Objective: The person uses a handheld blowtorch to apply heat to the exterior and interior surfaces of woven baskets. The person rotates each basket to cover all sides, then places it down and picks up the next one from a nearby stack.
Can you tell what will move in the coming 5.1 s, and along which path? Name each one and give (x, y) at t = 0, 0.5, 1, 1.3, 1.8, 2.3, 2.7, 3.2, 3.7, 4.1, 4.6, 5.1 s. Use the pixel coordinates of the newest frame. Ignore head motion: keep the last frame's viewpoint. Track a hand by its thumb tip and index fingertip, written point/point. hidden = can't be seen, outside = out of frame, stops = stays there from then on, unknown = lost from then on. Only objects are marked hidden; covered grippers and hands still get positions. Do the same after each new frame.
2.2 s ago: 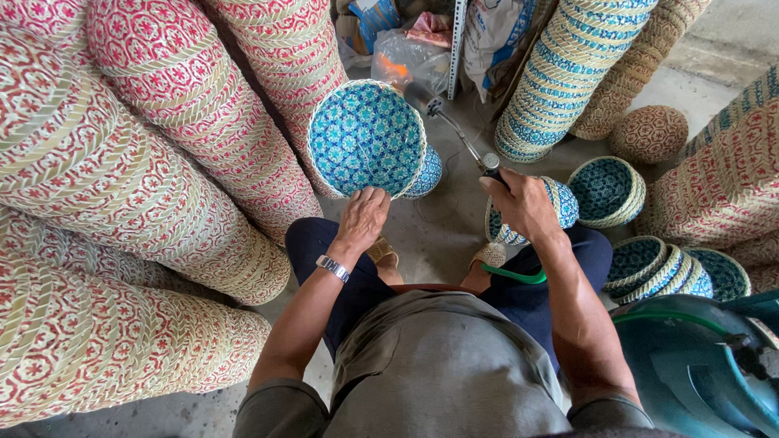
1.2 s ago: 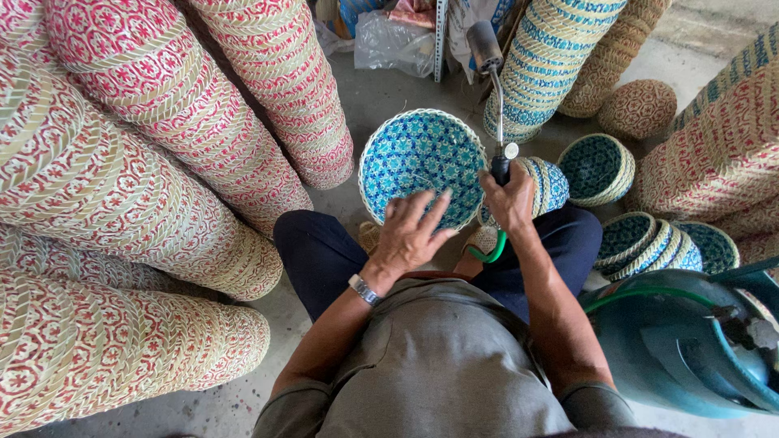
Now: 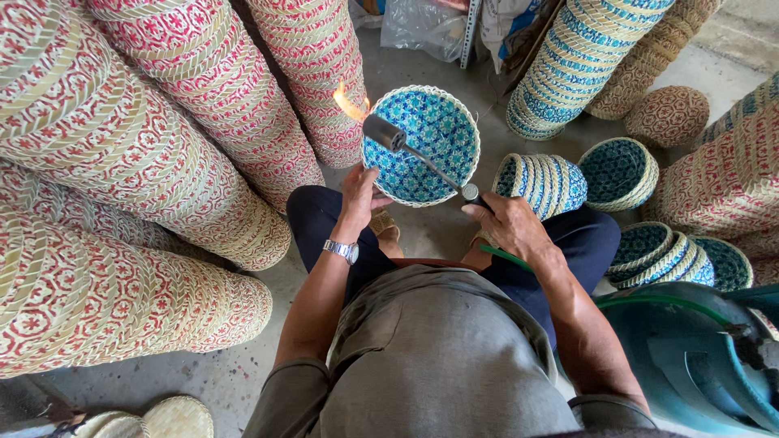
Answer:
handheld gas blowtorch: (436, 169) (439, 158) (482, 143) (474, 130) (479, 133) (454, 136) (431, 158) (437, 141) (473, 149) (465, 128) (447, 149) (521, 107)
blue patterned woven basket: (421, 146) (407, 132) (378, 124) (376, 118) (378, 112) (395, 108) (380, 100) (367, 95) (360, 98) (415, 124) (425, 125) (452, 139)
left hand: (375, 167)/(378, 157) (371, 169)/(376, 160) (358, 167)/(361, 159) (353, 163)/(351, 154) (357, 161)/(356, 148) (371, 159)/(374, 151) (361, 154)/(357, 140) (352, 154)/(341, 137) (342, 151)/(334, 139) (373, 162)/(375, 154) (369, 155)/(376, 148) (382, 164)/(393, 167)
right hand: (469, 209)/(483, 209) (468, 199)/(482, 200) (497, 196)/(511, 204) (494, 180)/(505, 193) (497, 183)/(507, 201) (473, 183)/(485, 197) (465, 195)/(477, 199) (464, 188)/(477, 190) (503, 190)/(513, 204) (492, 172)/(510, 179) (477, 189)/(490, 199) (503, 161)/(517, 178)

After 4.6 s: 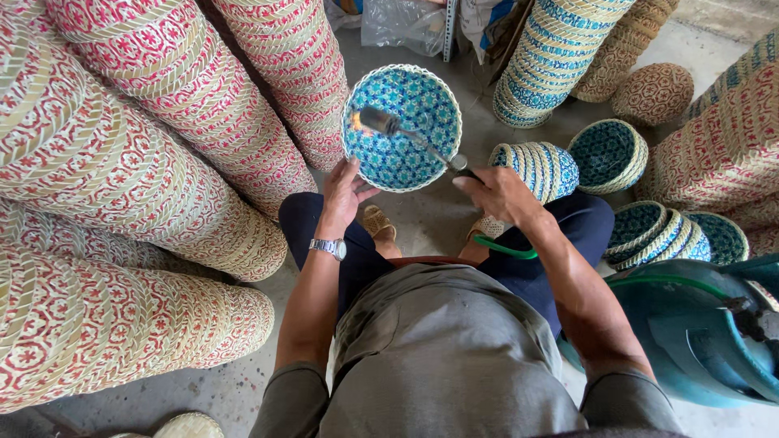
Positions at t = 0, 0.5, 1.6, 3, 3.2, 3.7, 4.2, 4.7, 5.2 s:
handheld gas blowtorch: (430, 148) (499, 101) (439, 159) (477, 51) (476, 47) (469, 55) (461, 53) (497, 61) (515, 81)
blue patterned woven basket: (402, 128) (422, 150) (408, 131) (388, 106) (386, 106) (389, 103) (399, 117) stops
blue patterned woven basket: hidden hidden (480, 167) (480, 167) (480, 167) (480, 167) (480, 167) (451, 171) (443, 163)
nested stack of blue woven baskets: (536, 172) (536, 172) (536, 172) (536, 172) (536, 172) (536, 172) (536, 172) (492, 162) (494, 133)
left hand: (353, 161)/(360, 153) (367, 168)/(379, 170) (393, 180)/(399, 170) (359, 114)/(364, 111) (363, 103)/(345, 115) (393, 104)/(383, 78) (490, 140)/(485, 134) (487, 153)/(488, 156) (482, 139)/(481, 148)
right hand: (463, 186)/(477, 195) (487, 156)/(502, 172) (473, 181)/(483, 181) (486, 90)/(491, 105) (481, 88)/(489, 104) (476, 93)/(484, 104) (471, 90)/(478, 98) (497, 99)/(506, 106) (499, 123)/(519, 127)

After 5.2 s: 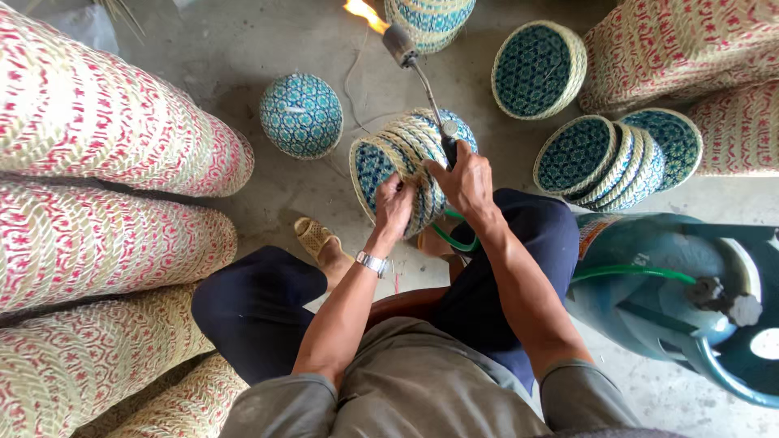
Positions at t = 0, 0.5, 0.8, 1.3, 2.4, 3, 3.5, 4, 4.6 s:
handheld gas blowtorch: (430, 95) (437, 133) (446, 147) (377, 245) (375, 281) (376, 306) (372, 293) (360, 296) (356, 315)
blue patterned woven basket: (380, 183) (394, 200) (349, 152) (239, 198) (175, 183) (170, 172) (162, 209) (186, 214) (190, 191)
nested stack of blue woven baskets: (426, 156) (434, 200) (458, 188) stops
left hand: (412, 178)/(415, 189) (408, 209)/(408, 218) (325, 215)/(324, 202) (153, 271)/(175, 283) (83, 306)/(101, 262) (97, 300)/(113, 256) (29, 345)/(62, 310) (70, 320)/(102, 318) (129, 297)/(143, 274)
right hand: (426, 163)/(453, 155) (431, 191)/(461, 181) (460, 204)/(472, 212) (428, 292)/(445, 281) (436, 336)/(455, 320) (425, 348)/(449, 330) (439, 333)/(463, 335) (426, 340)/(452, 328) (417, 348)/(444, 341)

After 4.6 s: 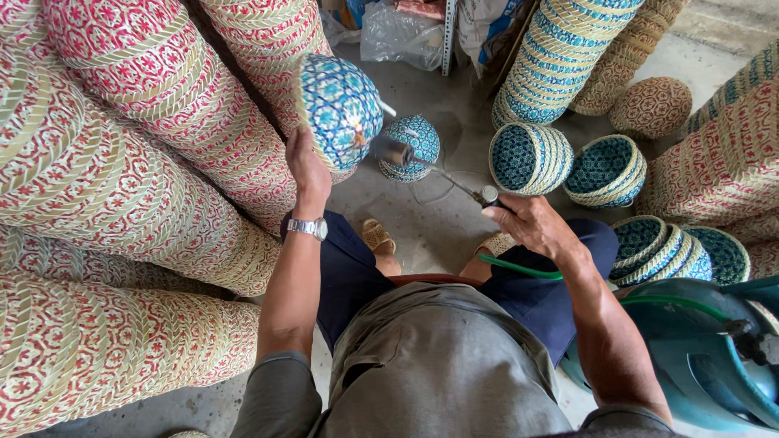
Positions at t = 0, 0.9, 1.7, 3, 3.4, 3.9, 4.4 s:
handheld gas blowtorch: (450, 179) (449, 185) (461, 147) (508, 107) (461, 136) (458, 142) (421, 197)
blue patterned woven basket: (338, 112) (329, 125) (320, 122) (441, 190) (441, 223) (445, 236) (397, 166)
left hand: (301, 127)/(313, 121) (298, 143)/(308, 130) (342, 181)/(346, 172) (425, 202)/(409, 169) (404, 190)/(400, 177) (399, 214)/(395, 217) (363, 201)/(365, 191)
right hand: (488, 213)/(506, 222) (492, 214)/(506, 221) (495, 186)/(514, 195) (494, 175)/(513, 179) (483, 194)/(499, 186) (475, 195)/(494, 191) (455, 222)/(468, 220)

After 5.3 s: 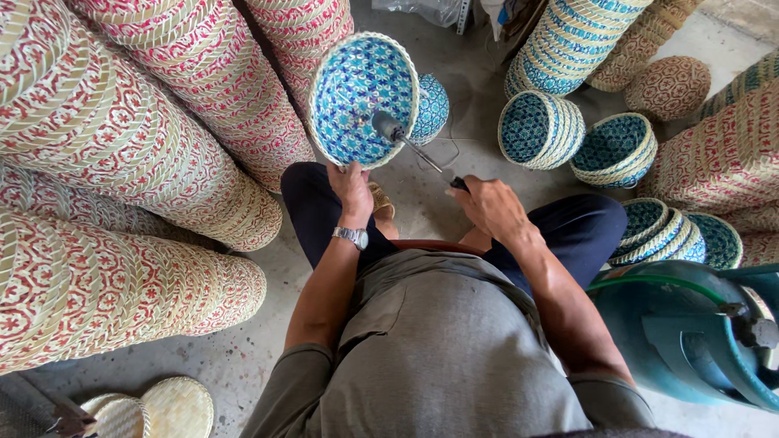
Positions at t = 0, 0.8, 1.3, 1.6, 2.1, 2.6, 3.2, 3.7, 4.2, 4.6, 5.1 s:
handheld gas blowtorch: (426, 158) (476, 141) (459, 150) (483, 152) (489, 123) (511, 151) (458, 161) (520, 105) (524, 88) (521, 130) (460, 159)
blue patterned woven basket: (363, 101) (356, 103) (399, 110) (385, 105) (398, 118) (378, 126) (418, 118) (420, 141) (440, 152) (371, 108) (350, 100)
left hand: (360, 162)/(341, 145) (341, 159)/(331, 143) (370, 157)/(364, 148) (351, 144)/(347, 132) (349, 137)/(349, 142) (323, 132)/(325, 125) (362, 127)/(364, 126) (368, 160)/(359, 140) (447, 232)/(449, 194) (328, 122)/(336, 121) (302, 124)/(319, 110)
right hand: (452, 196)/(467, 195) (500, 187)/(510, 181) (478, 184)/(495, 188) (503, 191)/(520, 194) (512, 170)/(523, 167) (535, 187)/(539, 213) (485, 195)/(498, 198) (518, 170)/(529, 181) (500, 151)/(505, 167) (544, 174)/(547, 199) (501, 196)/(519, 213)

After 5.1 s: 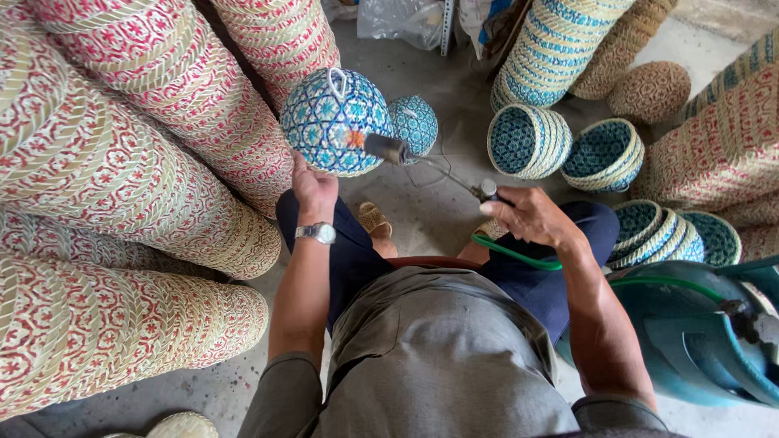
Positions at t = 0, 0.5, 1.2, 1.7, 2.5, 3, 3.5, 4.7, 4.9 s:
handheld gas blowtorch: (444, 172) (503, 98) (480, 57) (472, 57) (474, 58) (490, 55) (521, 50) (509, 48) (513, 46)
blue patterned woven basket: (336, 122) (359, 129) (386, 101) (380, 111) (393, 92) (415, 58) (413, 125) (445, 120) (447, 119)
left hand: (291, 148)/(306, 133) (318, 153)/(327, 138) (355, 114)/(363, 106) (354, 124)/(359, 126) (395, 100)/(381, 76) (379, 60)/(382, 49) (392, 130)/(398, 125) (431, 84)/(426, 76) (430, 81)/(437, 68)
right hand: (487, 204)/(506, 219) (518, 145)/(525, 167) (491, 95)/(495, 115) (485, 93)/(488, 110) (484, 95)/(488, 111) (495, 96)/(494, 110) (507, 100)/(507, 102) (497, 99)/(514, 101) (500, 97)/(516, 96)

